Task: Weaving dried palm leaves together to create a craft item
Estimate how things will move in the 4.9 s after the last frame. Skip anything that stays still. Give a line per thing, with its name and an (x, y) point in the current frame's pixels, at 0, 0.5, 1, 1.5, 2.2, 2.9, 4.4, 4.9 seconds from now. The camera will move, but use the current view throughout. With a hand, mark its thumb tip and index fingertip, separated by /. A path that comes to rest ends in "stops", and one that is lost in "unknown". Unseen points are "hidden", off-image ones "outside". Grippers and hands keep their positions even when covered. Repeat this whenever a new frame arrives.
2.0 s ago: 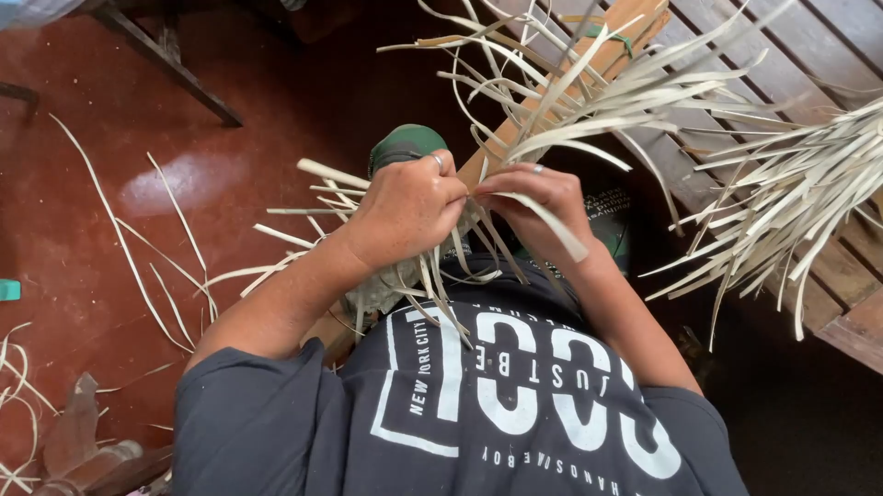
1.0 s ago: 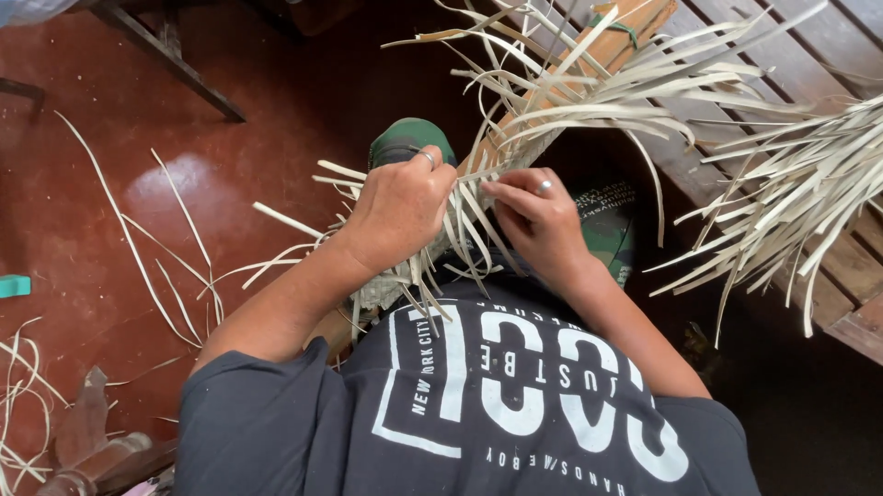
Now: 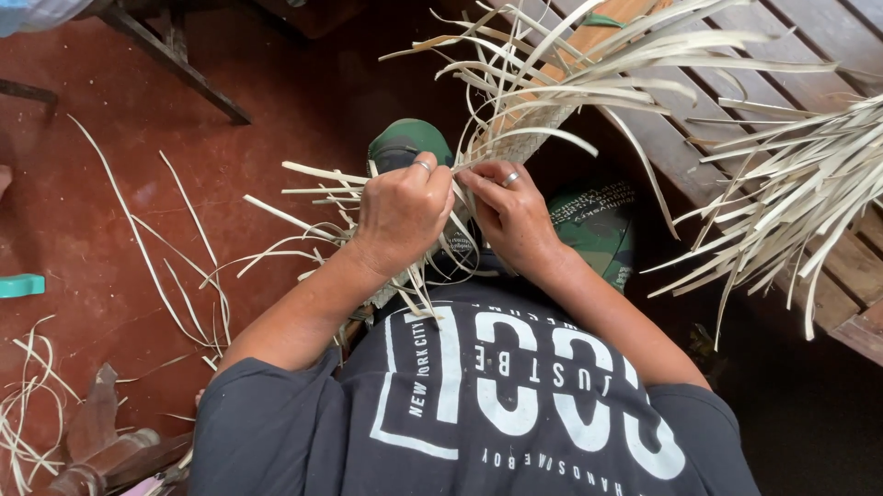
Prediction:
partly woven palm leaf piece: (462, 182) (459, 183) (457, 193) (466, 187) (470, 189) (473, 189) (494, 191) (491, 190)
left hand: (446, 181)/(437, 192) (446, 184)/(439, 191) (440, 185)/(433, 179) (452, 177)/(440, 190) (462, 181)/(472, 178) (462, 180)/(469, 182) (484, 189)/(486, 191) (485, 183)/(485, 183)
right hand: (474, 186)/(460, 174) (450, 200)/(453, 206) (445, 200)/(450, 203) (500, 159)/(487, 157) (468, 182)/(467, 166) (473, 219)/(473, 212) (492, 240)/(490, 219) (503, 191)/(498, 191)

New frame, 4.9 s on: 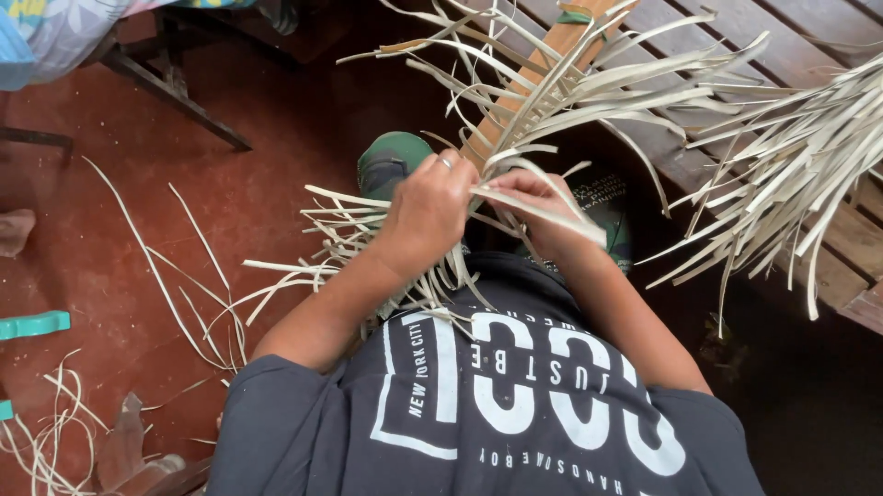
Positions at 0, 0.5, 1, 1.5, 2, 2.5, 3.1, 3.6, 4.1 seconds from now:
partly woven palm leaf piece: (476, 193) (475, 184) (478, 185) (484, 187) (489, 181) (482, 177) (489, 178) (483, 181) (467, 184)
left hand: (469, 186)/(469, 186) (472, 177)/(475, 171) (476, 191)/(468, 185) (478, 179)/(469, 184) (482, 178)/(469, 178) (487, 175)/(485, 163) (476, 183)/(478, 187) (482, 172)/(466, 183) (466, 137)/(459, 151)
right hand: (488, 192)/(484, 193) (484, 188)/(493, 165) (484, 156)/(493, 152) (512, 196)/(515, 194) (524, 172)/(539, 153) (476, 165)/(484, 160) (552, 136)/(567, 136) outside/(722, 316) (453, 246)/(445, 244)

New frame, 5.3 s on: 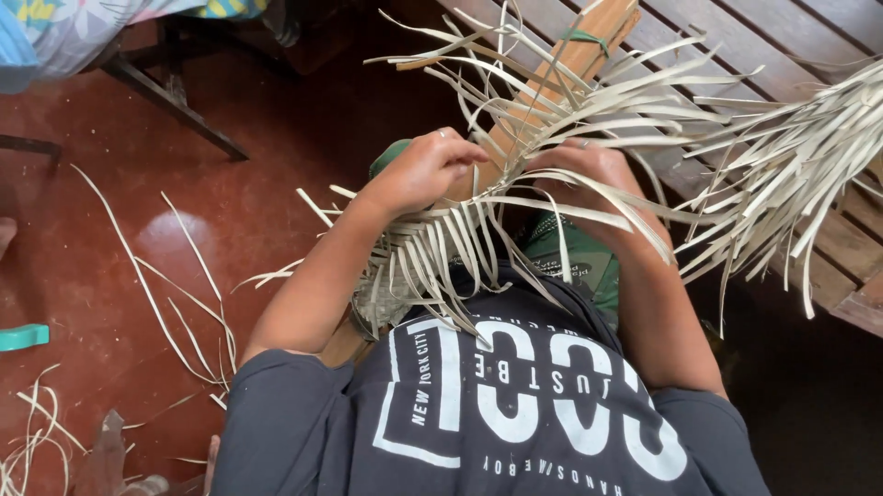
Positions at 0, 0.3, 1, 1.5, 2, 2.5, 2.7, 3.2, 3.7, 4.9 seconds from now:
left hand: (462, 172)/(482, 162) (478, 181)/(472, 172) (460, 194)/(499, 180) (490, 183)/(484, 190) (400, 205)/(398, 204) (464, 189)/(454, 169) (453, 192)/(440, 199) (450, 196)/(442, 204) (452, 198)/(445, 208) (454, 197)/(457, 193)
right hand: (533, 187)/(525, 172) (512, 176)/(510, 166) (502, 174)/(503, 172) (463, 260)/(452, 265) (495, 184)/(495, 180) (489, 181)/(487, 180) (506, 191)/(505, 181) (488, 207)/(478, 192) (482, 192)/(480, 178) (474, 226)/(474, 222)

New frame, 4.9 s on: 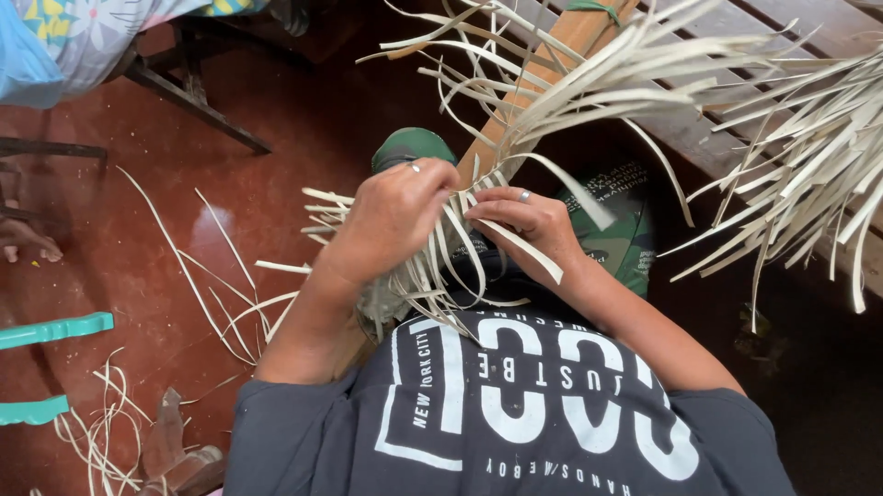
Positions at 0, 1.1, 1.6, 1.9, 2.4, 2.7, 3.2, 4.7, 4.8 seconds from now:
partly woven palm leaf piece: (469, 193) (474, 193) (476, 194) (480, 200) (485, 194) (488, 191) (492, 191) (506, 188) (509, 184)
left hand: (448, 191)/(451, 187) (442, 168)/(442, 188) (469, 189)/(457, 196) (465, 193)/(466, 203) (478, 192)/(479, 186) (478, 192)/(481, 187) (482, 190)/(488, 189) (493, 182)/(488, 186) (497, 180)/(487, 181)
right hand: (471, 220)/(470, 216) (490, 195)/(485, 189) (483, 215)/(482, 202) (493, 194)/(490, 195) (483, 179)/(489, 164) (486, 178)/(496, 169) (506, 233)/(504, 229) (525, 218)/(539, 213) (525, 206)/(529, 200)

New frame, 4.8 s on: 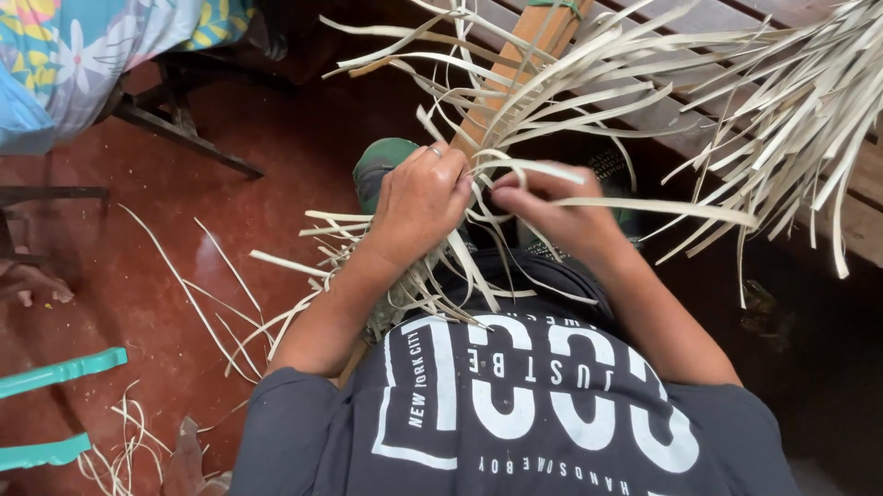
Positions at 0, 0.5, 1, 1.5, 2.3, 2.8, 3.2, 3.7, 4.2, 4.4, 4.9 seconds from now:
partly woven palm leaf piece: (479, 182) (476, 181) (487, 179) (480, 177) (480, 181) (480, 171) (484, 173) (483, 175) (474, 177) (464, 174) (460, 191)
left hand: (468, 179)/(458, 181) (474, 180)/(466, 180) (477, 182)/(481, 184) (476, 184)/(472, 180) (485, 173)/(466, 172) (482, 172)/(480, 164) (481, 181)/(471, 177) (487, 166)/(472, 170) (474, 134)/(465, 134) (445, 116)/(435, 115) (434, 186)/(435, 182)
right hand: (496, 202)/(499, 196) (517, 175)/(525, 152) (520, 147)/(525, 140) (491, 184)/(498, 178) (510, 163)/(511, 147) (481, 158)/(486, 145) (512, 188)/(519, 184) (637, 230)/(517, 260) (550, 151)/(512, 176) (488, 170)/(472, 190) (464, 176)/(469, 169)

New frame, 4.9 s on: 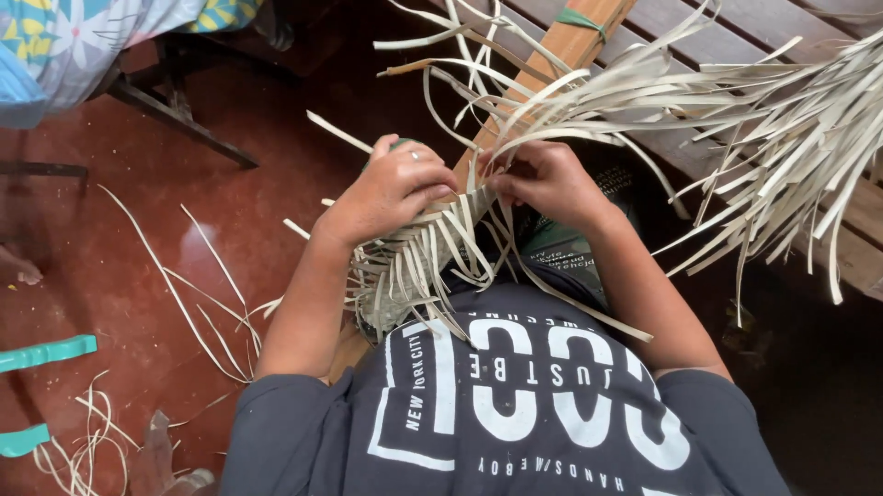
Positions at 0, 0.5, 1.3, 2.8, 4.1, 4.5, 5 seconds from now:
left hand: (451, 189)/(451, 185) (421, 180)/(438, 181) (476, 235)/(502, 253) (398, 155)/(395, 152) (471, 206)/(455, 215) (469, 204)/(464, 207) (470, 200)/(472, 206)
right hand: (481, 182)/(487, 175) (507, 185)/(508, 175) (495, 164)/(501, 159) (491, 188)/(491, 189) (493, 198)/(491, 202) (494, 210)/(501, 197) (488, 227)/(492, 222)

